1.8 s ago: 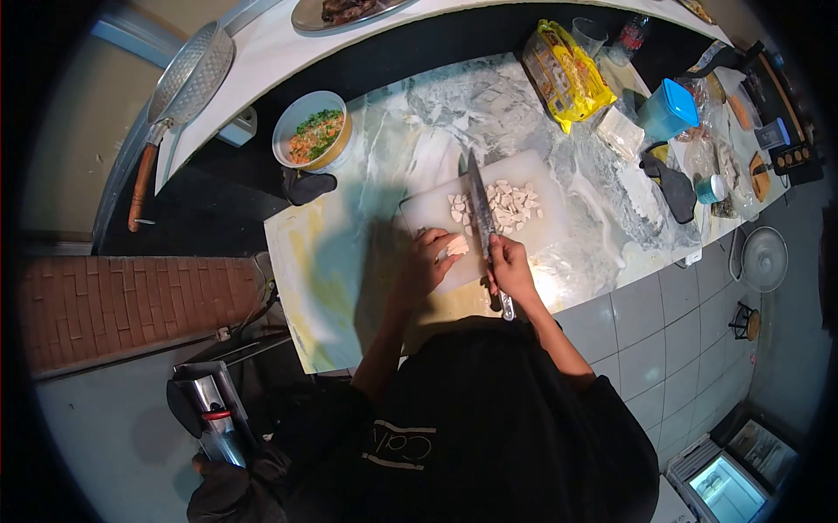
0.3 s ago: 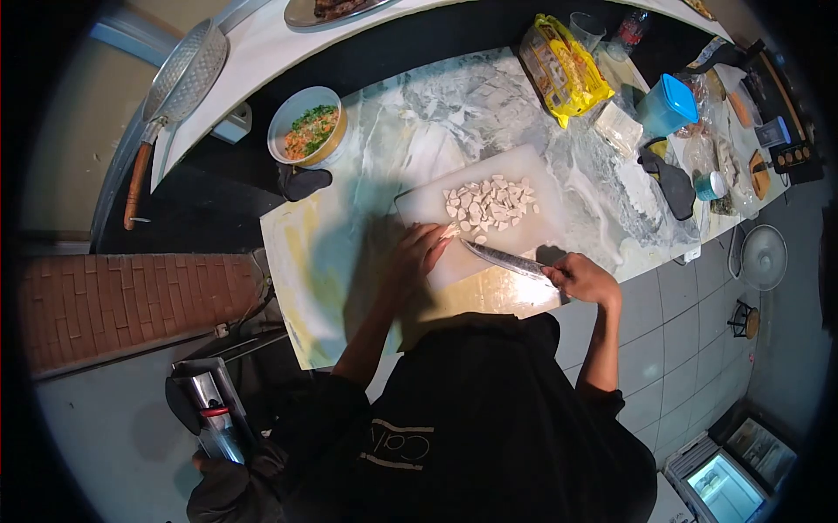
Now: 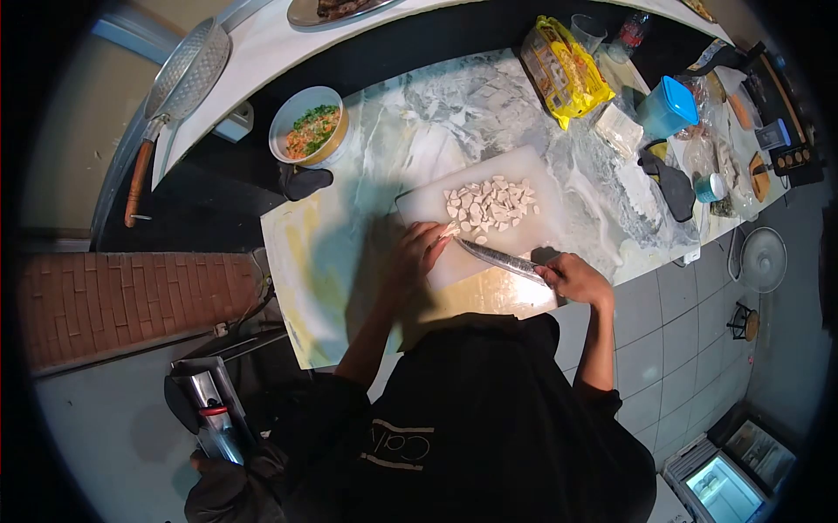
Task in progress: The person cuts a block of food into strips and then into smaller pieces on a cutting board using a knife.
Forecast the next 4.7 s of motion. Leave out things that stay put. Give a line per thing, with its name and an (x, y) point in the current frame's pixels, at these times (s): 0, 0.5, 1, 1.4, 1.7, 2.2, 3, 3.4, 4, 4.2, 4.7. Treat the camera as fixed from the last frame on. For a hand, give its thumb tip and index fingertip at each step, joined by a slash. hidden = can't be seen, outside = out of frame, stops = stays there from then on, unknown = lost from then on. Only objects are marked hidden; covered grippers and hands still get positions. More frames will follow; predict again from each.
large kitchen knife: (513, 264) (513, 264) (495, 241) (464, 241) (465, 243) (465, 243) (463, 241) (464, 244) (551, 203) (553, 197) (546, 200)
pale food block sliced into strips: (449, 230) (449, 232) (445, 233) (439, 234) (438, 236) (440, 234) (441, 233) (441, 234) (430, 217) (427, 216) (441, 224)
left hand: (448, 238)/(446, 222) (448, 239)/(445, 222) (445, 242)/(441, 226) (441, 242)/(437, 224) (441, 244)/(437, 226) (443, 241)/(439, 224) (443, 238)/(439, 225) (441, 240)/(439, 224) (435, 220)/(433, 207) (421, 219)/(427, 211) (440, 225)/(443, 219)
right hand: (538, 267)/(555, 277) (538, 267)/(551, 273) (520, 260)/(528, 265) (486, 268)/(492, 262) (489, 269)/(493, 264) (485, 272)/(490, 268) (479, 273)/(483, 263) (480, 273)/(485, 269) (564, 223)/(566, 225) (564, 221)/(565, 211) (557, 217)/(564, 209)

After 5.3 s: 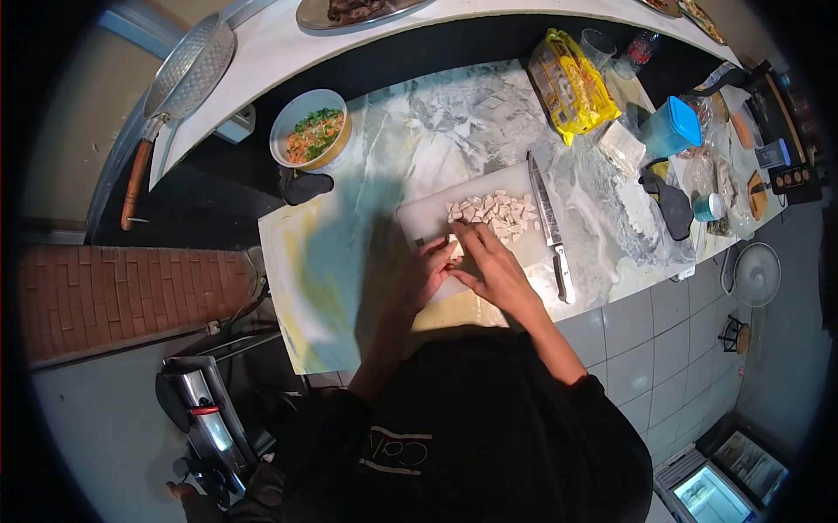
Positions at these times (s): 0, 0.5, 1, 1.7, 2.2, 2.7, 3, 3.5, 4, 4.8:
pale food block sliced into strips: (456, 246) (455, 250) (456, 250) (443, 246) (435, 244) (434, 244) (439, 237) (447, 238) stops
left hand: (448, 243)/(455, 234) (460, 254)/(462, 244) (460, 253)/(461, 243) (449, 251)/(443, 237) (440, 247)/(435, 232) (439, 246)/(435, 230) (440, 242)/(437, 229) (451, 243)/(444, 232) (447, 236)/(438, 225) (454, 240)/(444, 225)
right hand: (456, 264)/(459, 229) (462, 263)/(463, 246) (462, 263)/(463, 248) (454, 265)/(453, 236) (443, 264)/(441, 226) (441, 268)/(441, 229) (464, 253)/(468, 216) (571, 234)/(576, 218) (566, 237)/(568, 226) (557, 242)/(566, 226)

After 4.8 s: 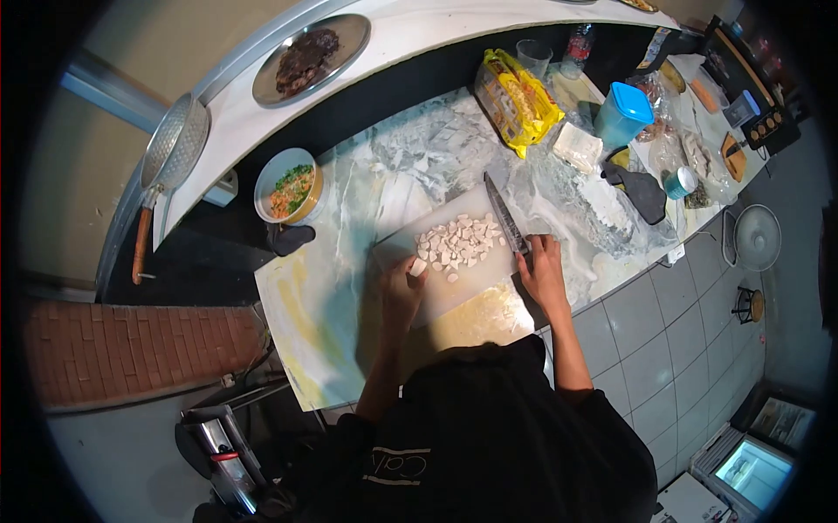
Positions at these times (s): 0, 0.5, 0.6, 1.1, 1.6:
large kitchen knife: (513, 233) (514, 235) (515, 236) (512, 248) (512, 251)
right hand: (522, 253)/(529, 235) (523, 256)/(532, 235) (523, 259)/(533, 239) (526, 288)/(535, 273) (519, 324)/(527, 313)

